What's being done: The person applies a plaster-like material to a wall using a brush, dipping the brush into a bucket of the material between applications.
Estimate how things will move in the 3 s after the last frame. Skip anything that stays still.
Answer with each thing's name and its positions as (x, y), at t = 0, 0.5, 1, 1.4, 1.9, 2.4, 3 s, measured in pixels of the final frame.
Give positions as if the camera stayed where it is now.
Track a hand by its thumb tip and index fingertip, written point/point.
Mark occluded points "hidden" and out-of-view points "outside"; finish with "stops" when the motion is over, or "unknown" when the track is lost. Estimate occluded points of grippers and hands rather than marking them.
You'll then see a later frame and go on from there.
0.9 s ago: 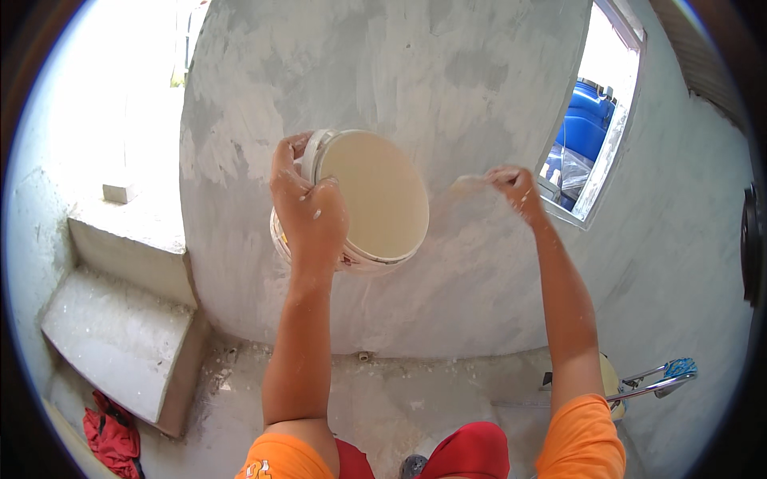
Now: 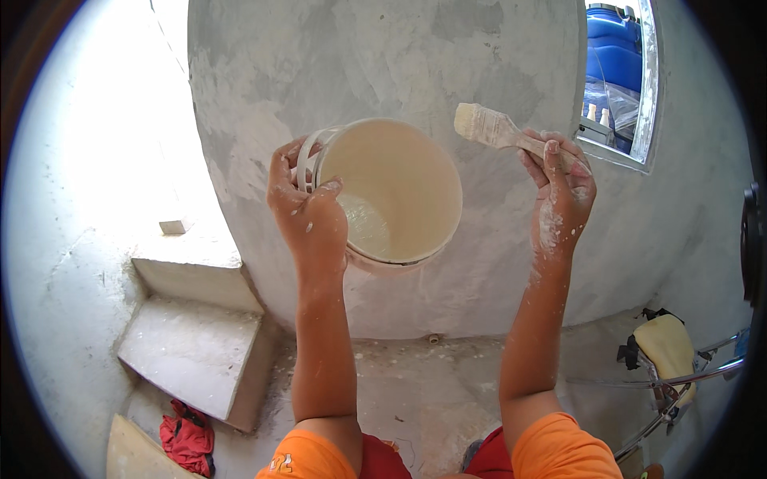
white plastic bucket: (383, 194) (421, 188) (469, 206) (464, 210) (436, 210) (381, 213) (434, 203)
plaster-covered paintbrush: (509, 134) (475, 210) (439, 200) (427, 202) (411, 203) (394, 206) (497, 144)
left hand: (332, 184)/(316, 141) (370, 180)/(349, 131) (414, 189)/(411, 145) (407, 190)/(411, 144) (380, 193)/(398, 154) (328, 188)/(330, 147) (365, 189)/(355, 144)
right hand: (548, 141)/(540, 136) (484, 217)/(479, 198) (450, 222)/(439, 207) (444, 222)/(434, 204) (403, 251)/(391, 235) (420, 208)/(415, 197) (557, 157)/(547, 158)

